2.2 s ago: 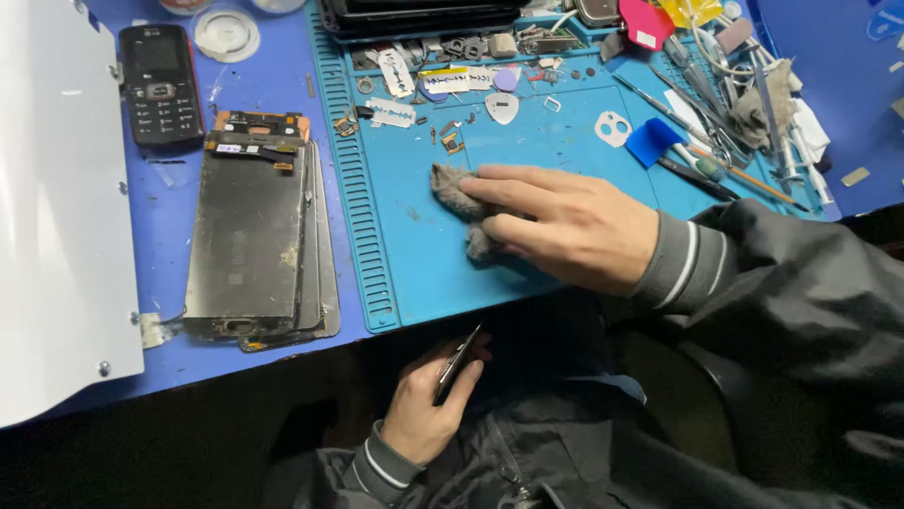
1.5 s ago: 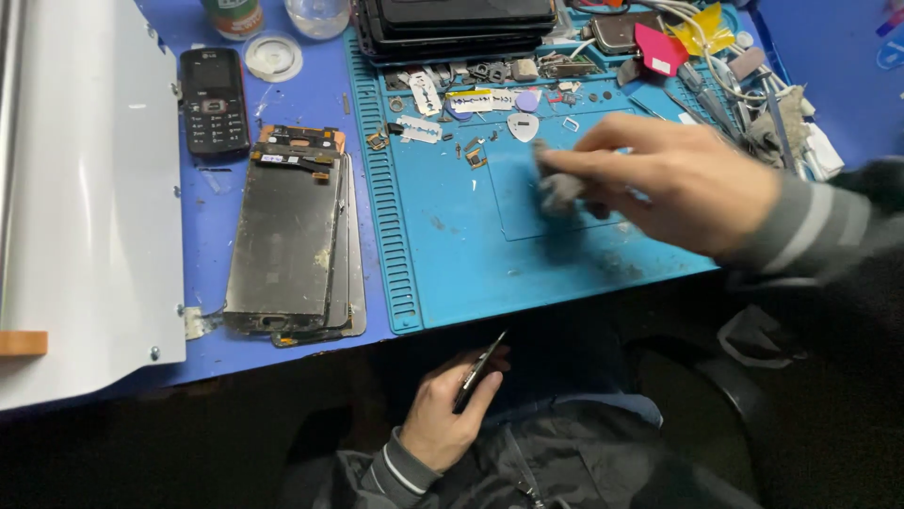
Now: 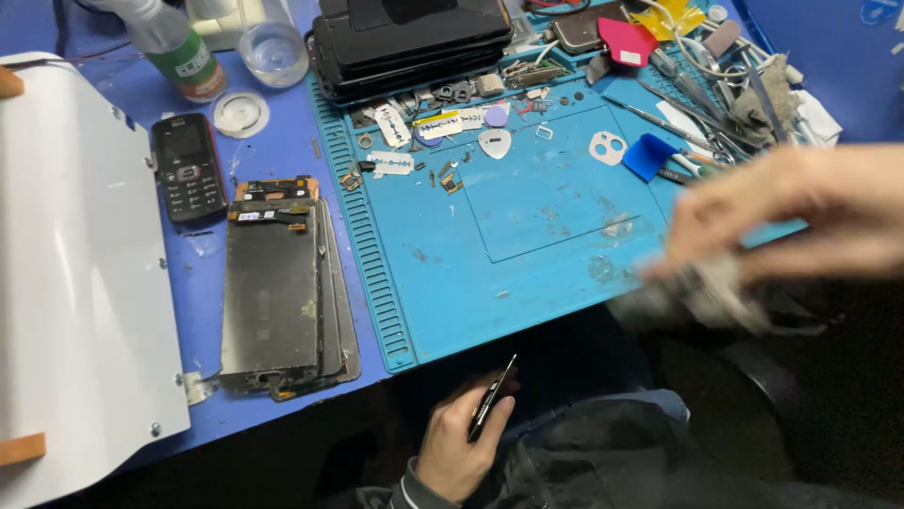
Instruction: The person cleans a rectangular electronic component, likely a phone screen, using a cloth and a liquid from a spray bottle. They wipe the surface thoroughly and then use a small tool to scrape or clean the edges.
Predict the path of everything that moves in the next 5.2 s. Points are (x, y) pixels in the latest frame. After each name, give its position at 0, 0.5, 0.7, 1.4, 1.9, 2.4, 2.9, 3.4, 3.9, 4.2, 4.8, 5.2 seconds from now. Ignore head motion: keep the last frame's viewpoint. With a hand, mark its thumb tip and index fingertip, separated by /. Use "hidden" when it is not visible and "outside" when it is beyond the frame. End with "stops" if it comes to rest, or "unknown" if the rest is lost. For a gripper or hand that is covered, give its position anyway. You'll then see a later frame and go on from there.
grey cleaning cloth: (695, 297) (581, 290) (409, 267) (554, 262) (825, 158) (833, 121) (823, 118) (793, 143) (820, 142) (847, 142) (640, 342) (582, 332)
black phone screen panel: (492, 397) (505, 401) (487, 405) (487, 391) (501, 440) (652, 220) (619, 231) (626, 247) (632, 250) (589, 254) stops
left hand: (510, 399)/(512, 380) (520, 405)/(521, 379) (509, 408)/(506, 374) (510, 397)/(501, 368) (551, 451)/(578, 434) (737, 222)/(667, 167) (628, 245)/(559, 172) (649, 289)/(620, 195) (651, 273)/(628, 205) (621, 270)/(614, 224) (697, 389)/(615, 264) (596, 350)/(569, 301)
right hand: (724, 283)/(631, 270) (612, 270)/(527, 269) (455, 268)/(388, 251) (601, 285)/(541, 262) (843, 155)/(835, 145) (841, 133)/(879, 119) (829, 125)/(852, 127) (815, 127)/(808, 116) unknown

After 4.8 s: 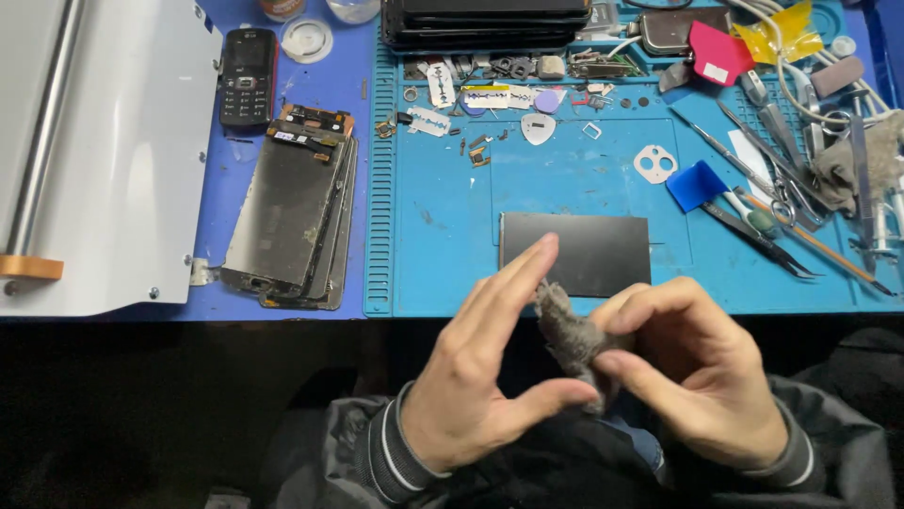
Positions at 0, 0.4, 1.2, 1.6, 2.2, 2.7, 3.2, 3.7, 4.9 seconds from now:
grey cleaning cloth: (572, 342) (504, 312) (335, 333) (235, 284) (133, 288) (110, 289) (145, 299) (182, 283) (588, 389)
clear spray bottle: (353, 9) (353, 9) outside outside (416, 336) (409, 314) outside outside (341, 1)
left hand: (591, 394)/(550, 252) (501, 328)/(500, 279) (340, 309)/(357, 285) (188, 276)/(219, 233) (44, 282)/(134, 212) (31, 286)/(107, 220) (92, 277)/(124, 242) (137, 273)/(155, 241) (545, 337)/(542, 300)
right hand: (608, 360)/(623, 331) (566, 299)/(589, 270) outside outside (236, 361)/(290, 321) (230, 281)/(301, 293) outside outside (583, 393)/(590, 377)

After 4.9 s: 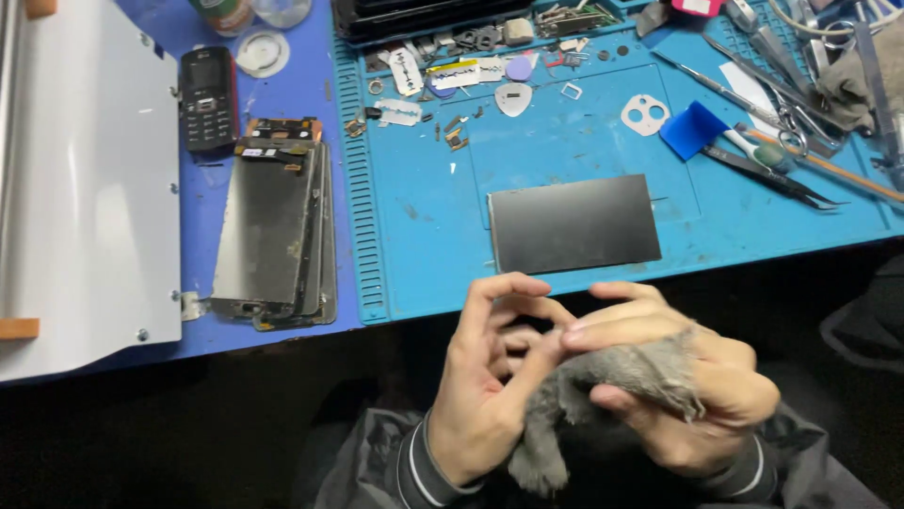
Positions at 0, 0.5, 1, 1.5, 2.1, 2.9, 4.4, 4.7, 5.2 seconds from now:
grey cleaning cloth: (607, 389) (698, 379) (736, 282) (639, 231) (644, 222) (641, 222) (644, 230) (658, 224) (663, 240)
black phone screen panel: (573, 223) (573, 223) (571, 241) (566, 249) (573, 250) stops
left hand: (555, 342)/(546, 300) (655, 399)/(637, 388) (605, 284)/(620, 258) (594, 285)/(614, 255) (603, 292)/(622, 257) (600, 293)/(623, 260) (605, 299)/(633, 264) stops
right hand: (603, 395)/(607, 375) (685, 384)/(672, 356) (758, 300)/(721, 221) (657, 247)/(664, 263) (673, 251)/(659, 238) (664, 240)/(652, 218) (671, 243)/(662, 224) (680, 246)/(670, 227) (683, 258)/(675, 242)

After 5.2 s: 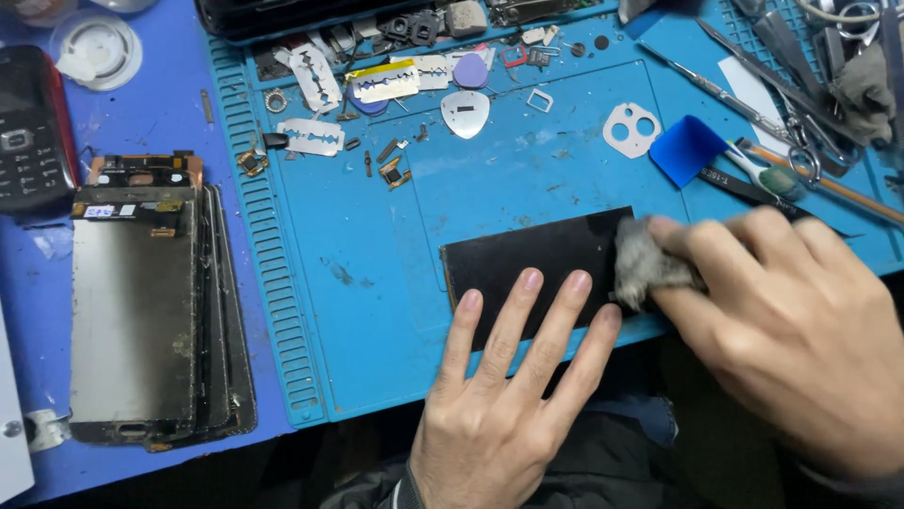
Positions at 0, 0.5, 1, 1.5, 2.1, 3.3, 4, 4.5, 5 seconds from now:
grey cleaning cloth: (647, 262) (662, 307) (656, 271) (656, 260) (672, 293) (655, 273) (667, 299) (601, 236) (582, 230)
right hand: (671, 285)/(660, 262) (690, 318)/(678, 295) (682, 295)/(680, 281) (691, 303)/(676, 278) (698, 308)/(686, 300) (675, 292)/(676, 295) (693, 315)/(674, 309) (628, 261)/(635, 254) (627, 255)/(619, 232)

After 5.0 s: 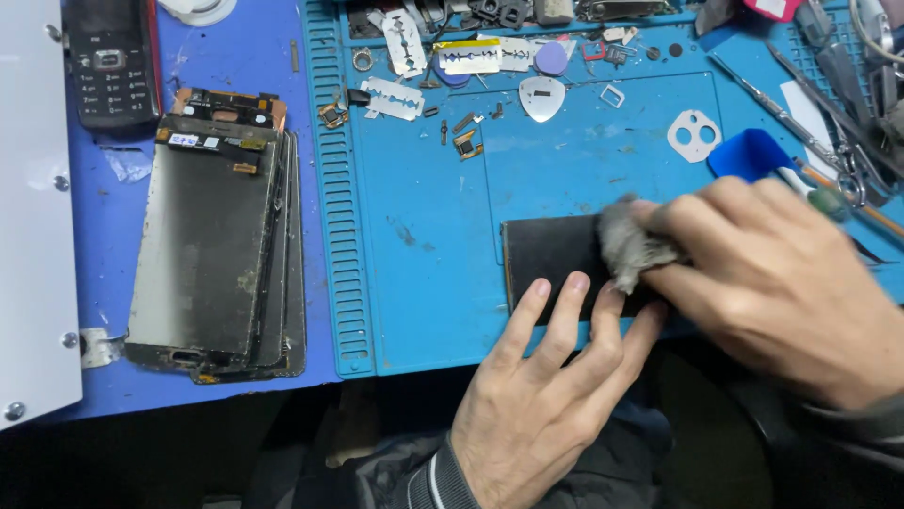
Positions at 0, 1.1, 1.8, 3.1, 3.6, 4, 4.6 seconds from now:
grey cleaning cloth: (633, 243) (625, 233) (599, 235) (531, 243) (540, 235) (566, 246) (570, 243)
black phone screen panel: (593, 269) (588, 264) (563, 260) (552, 281) (519, 270) (530, 257) (532, 257)
left hand: (623, 365)/(661, 310) (610, 365)/(640, 310) (610, 365)/(638, 309) (604, 369)/(634, 324) (603, 371)/(629, 317) (602, 377)/(628, 329) (602, 369)/(628, 319)
right hand: (675, 272)/(669, 249) (646, 257)/(626, 236) (638, 245)/(614, 240) (579, 279)/(589, 261) (580, 265)/(605, 266) (594, 260)/(609, 267) (594, 253)/(588, 256)

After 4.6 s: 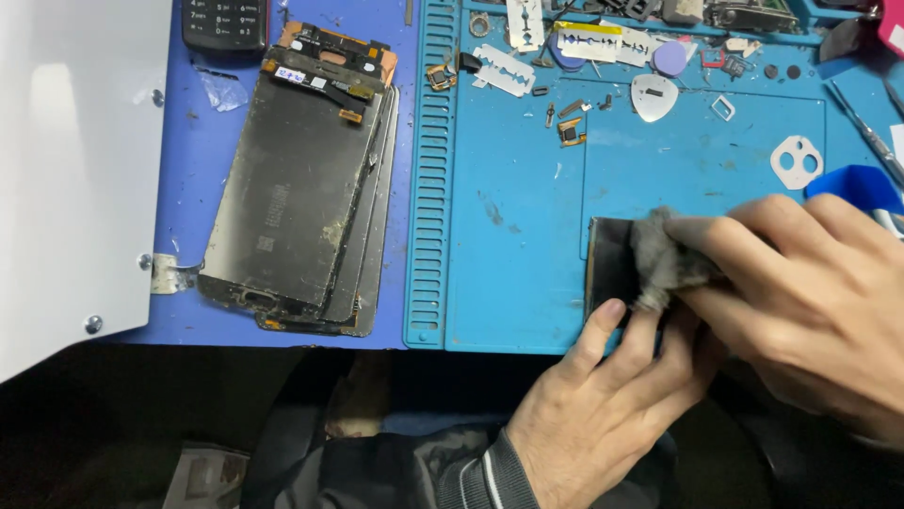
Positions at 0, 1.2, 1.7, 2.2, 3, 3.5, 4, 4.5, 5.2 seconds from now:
grey cleaning cloth: (664, 259) (667, 265) (662, 257) (649, 250) (615, 245) (609, 246) (606, 239) (608, 249) (617, 303)
black phone screen panel: (613, 266) (612, 267) (610, 268) (603, 271) (606, 301) (602, 301) (601, 295) (599, 301) (674, 244)
right hand: (693, 274)/(679, 275) (687, 304)/(687, 291) (687, 294)/(686, 279) (684, 270)/(685, 267) (665, 268)/(678, 292) (644, 278)/(669, 294) (650, 271)/(651, 280) (644, 286)/(665, 305) (642, 323)/(661, 325)

